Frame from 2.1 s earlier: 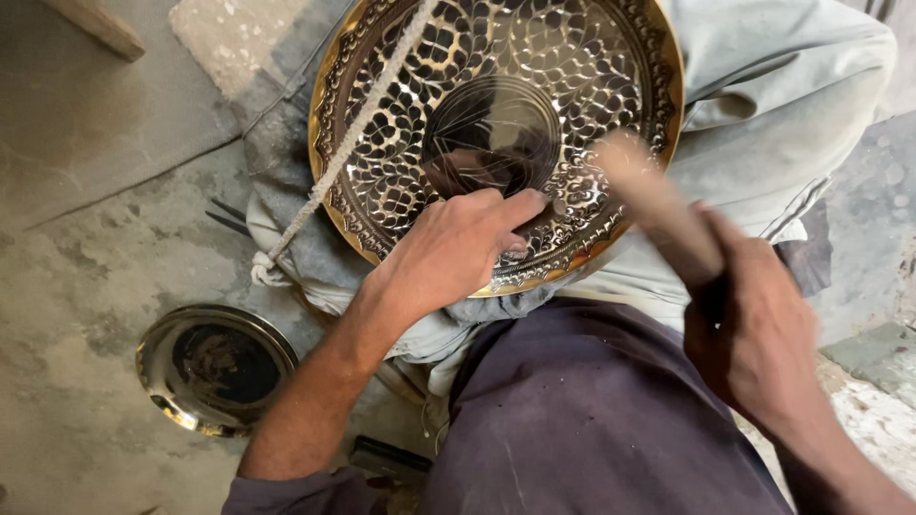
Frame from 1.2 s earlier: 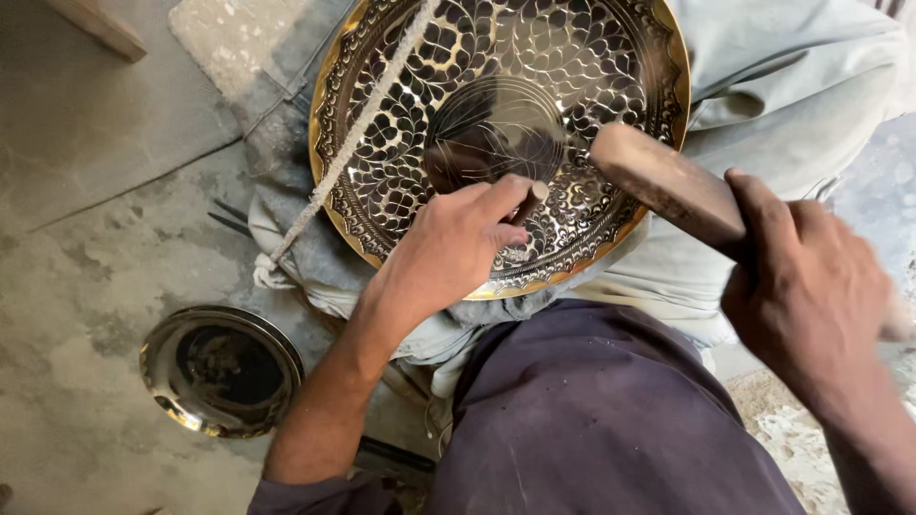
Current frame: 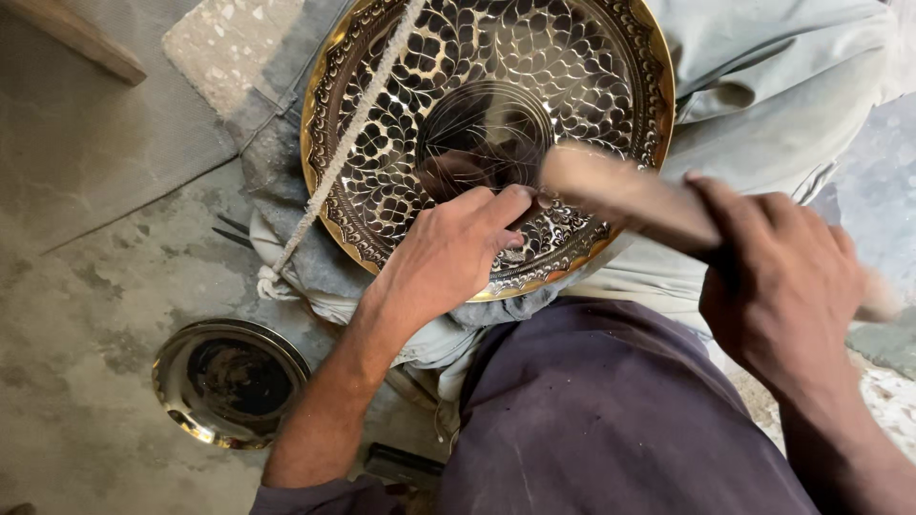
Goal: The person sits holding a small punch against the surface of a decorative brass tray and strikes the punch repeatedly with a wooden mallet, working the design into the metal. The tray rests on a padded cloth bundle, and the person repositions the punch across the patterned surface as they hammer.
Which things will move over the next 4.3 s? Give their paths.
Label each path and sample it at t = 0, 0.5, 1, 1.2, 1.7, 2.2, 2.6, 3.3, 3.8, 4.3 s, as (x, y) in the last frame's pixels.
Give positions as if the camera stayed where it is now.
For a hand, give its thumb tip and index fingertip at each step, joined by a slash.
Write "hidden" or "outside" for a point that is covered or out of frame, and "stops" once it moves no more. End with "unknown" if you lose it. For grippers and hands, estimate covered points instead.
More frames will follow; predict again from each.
wooden mallet stick: (701, 226) (705, 195) (749, 171) (744, 171) (700, 234) (739, 181) (712, 145) (716, 195) (768, 173) (673, 233)
small engraving punch: (532, 207) (536, 206) (538, 208) (541, 209) (549, 211) (514, 195) (507, 200) (539, 205) (540, 211) (536, 217)
left hand: (517, 232)/(525, 201) (512, 230)/(528, 194) (510, 230)/(532, 195) (509, 231)/(537, 196) (524, 234)/(548, 193) (511, 216)/(519, 177) (512, 231)/(506, 186) (521, 231)/(531, 194) (514, 233)/(532, 199) (517, 238)/(534, 205)
right hand: (724, 251)/(700, 184) (719, 251)/(730, 182) (691, 246)/(733, 174) (701, 254)/(743, 188) (737, 281)/(724, 201) (748, 232)/(765, 149) (719, 195)/(708, 116) (712, 250)/(749, 180) (698, 252)/(735, 195) (696, 262)/(695, 203)

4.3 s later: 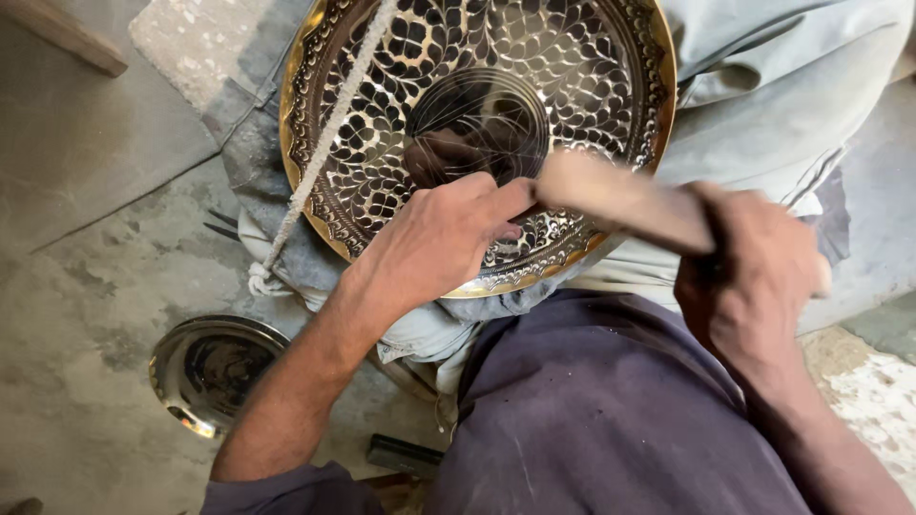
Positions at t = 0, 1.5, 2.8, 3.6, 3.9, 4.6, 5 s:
wooden mallet stick: (673, 222) (718, 227) (813, 127) (642, 34) (586, 66) (623, 59) (611, 74)
small engraving punch: (532, 207) (558, 211) (392, 275) (459, 192) (468, 199) (475, 208) (472, 209)
left hand: (513, 229)/(530, 195) (515, 226)/(552, 197) (423, 268)/(409, 269) (490, 187)/(462, 181) (494, 193)/(471, 192) stops
right hand: (696, 251)/(695, 190) (717, 262)/(732, 221) (762, 186)/(803, 151) (712, 22)/outside (637, 83)/outside (680, 10)/(547, 12) (693, 25)/outside

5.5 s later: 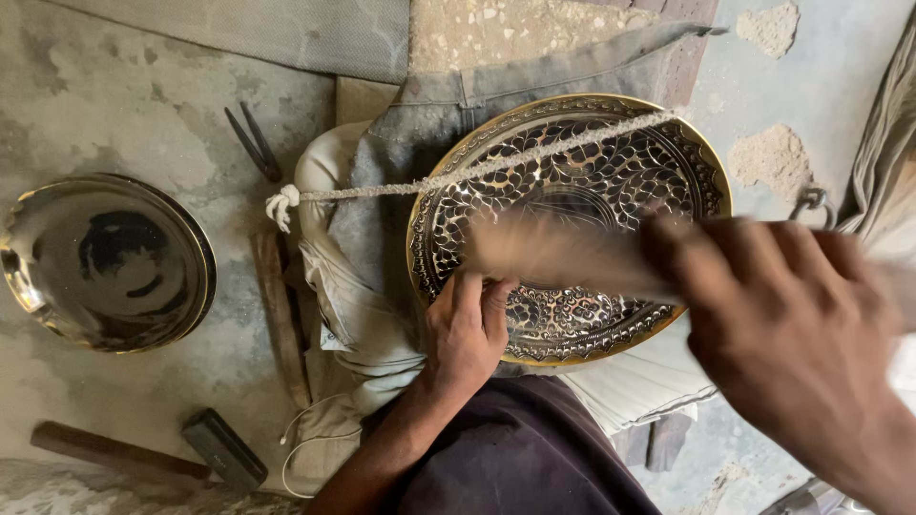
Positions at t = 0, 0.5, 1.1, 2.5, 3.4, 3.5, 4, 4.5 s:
wooden mallet stick: (658, 265) (657, 278) (620, 282) (595, 311) (613, 280) (607, 296) (596, 310) (649, 294)
left hand: (509, 280)/(494, 257) (504, 282)/(490, 259) (499, 297)/(488, 288) (495, 299)/(482, 292) (497, 296)/(473, 265) (496, 296)/(475, 268) (490, 310)/(491, 273) (494, 294)/(474, 259)
right hand: (713, 282)/(667, 224) (714, 274)/(672, 213) (663, 279)/(620, 205) (641, 299)/(581, 235) (676, 297)/(607, 223) (679, 298)/(609, 232) (665, 291)/(609, 219) (670, 302)/(618, 228)

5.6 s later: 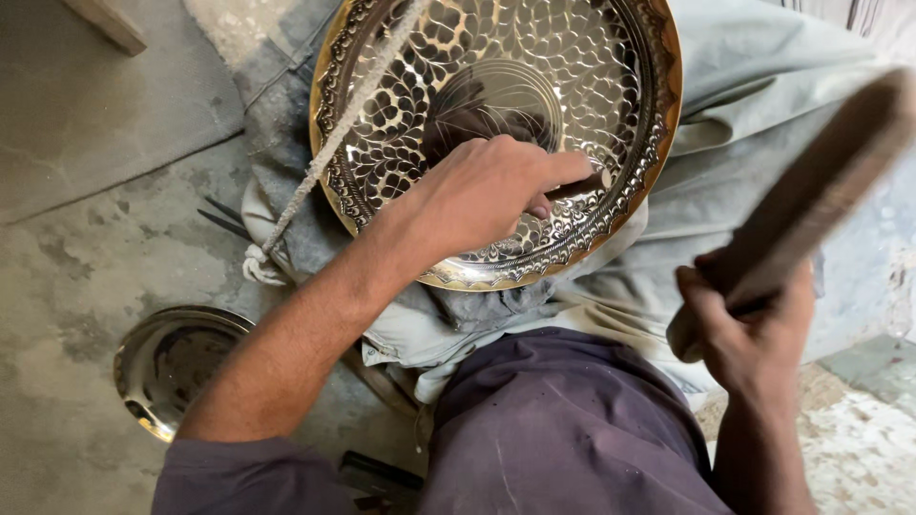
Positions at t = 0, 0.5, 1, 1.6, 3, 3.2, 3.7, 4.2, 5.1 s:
wooden mallet stick: (794, 215) (771, 219) (722, 230) (743, 149) (749, 166) (712, 165) (603, 205) (725, 155) (707, 179)
small engraving punch: (580, 185) (576, 183) (565, 187) (288, 257) (298, 344) (298, 344) (308, 327) (502, 185) (535, 188)
left hand: (529, 190)/(587, 173) (535, 181)/(574, 172) (531, 194)/(561, 179) (334, 255)/(305, 240) (335, 337)/(307, 330) (335, 332)/(308, 325) (350, 315)/(312, 308) (510, 210)/(507, 174) (513, 213)/(533, 178)
right hand: (690, 277)/(742, 244) (671, 278)/(709, 254) (675, 263)/(714, 231) (667, 131)/(676, 114) (662, 178)/(681, 156) (576, 181)/(597, 155) (495, 275)/(503, 228) (680, 229)/(727, 157) (710, 228)/(710, 168)

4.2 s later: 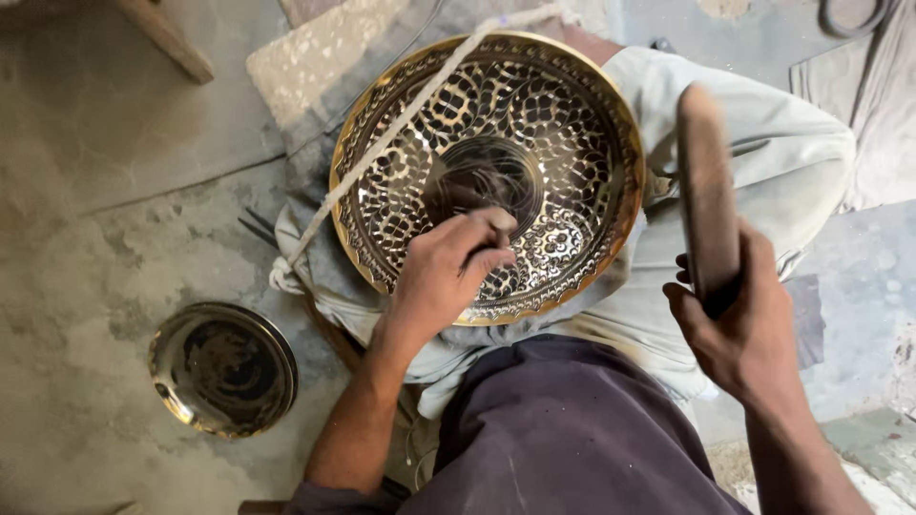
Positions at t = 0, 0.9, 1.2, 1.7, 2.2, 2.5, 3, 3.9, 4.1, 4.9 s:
wooden mallet stick: (711, 222) (692, 242) (689, 266) (708, 262) (700, 279) (693, 291) (663, 317) (725, 284) (685, 287) (692, 292)
small engraving punch: (501, 229) (532, 234) (533, 234) (535, 239) (536, 242) (542, 246) (551, 245) (555, 251) stops
left hand: (506, 252)/(506, 220) (510, 253)/(530, 226) (511, 254)/(529, 227) (512, 257)/(536, 227) (507, 257)/(536, 230) (515, 262)/(539, 234) (521, 259)/(552, 241) (526, 266)/(552, 238) (526, 267)/(555, 238) (529, 270)/(554, 245)
right hand: (665, 285)/(713, 224) (693, 287)/(694, 233) (702, 287)/(715, 242) (679, 294)/(714, 247) (681, 323)/(690, 268) (677, 339)/(708, 272) (693, 362)/(694, 293) (716, 321)/(755, 278) (687, 328)/(713, 275) (678, 333)/(704, 289)

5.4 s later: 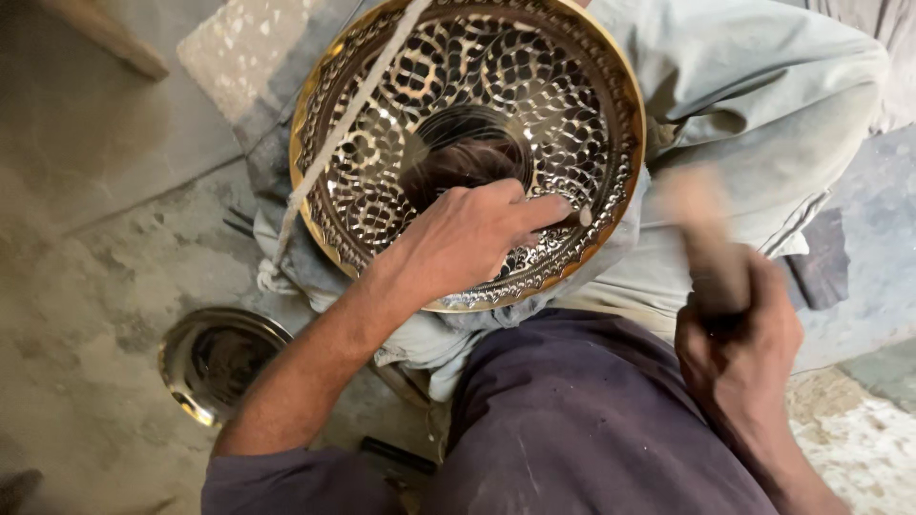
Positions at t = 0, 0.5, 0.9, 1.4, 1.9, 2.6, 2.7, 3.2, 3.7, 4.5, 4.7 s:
wooden mallet stick: (713, 257) (738, 169) (529, 186) (590, 144) (548, 168) (569, 184) (545, 192) (567, 191) (585, 183) (626, 151) (647, 129)
small engraving punch: (570, 219) (453, 240) (456, 242) (461, 244) (472, 241) hidden hidden hidden hidden (470, 233) (480, 226)
left hand: (533, 233)/(559, 210) (493, 230)/(468, 230) (497, 234)/(479, 243) (503, 236)/(470, 235) (509, 233)/(480, 236) (508, 238)/(482, 223) (507, 241)/(488, 222) (506, 233)/(482, 219) (502, 240)/(468, 218) (507, 226)/(478, 214) (514, 235)/(480, 210)
right hand: (700, 298)/(734, 252) (754, 217)/(772, 168) (621, 169)/(553, 119) (655, 140)/(569, 87) (597, 167)/(517, 123) (631, 163)/(517, 134) (628, 171)/(511, 123) (634, 182)/(524, 142) (652, 175)/(550, 128) (715, 137)/(629, 90) (725, 131)/(674, 71)

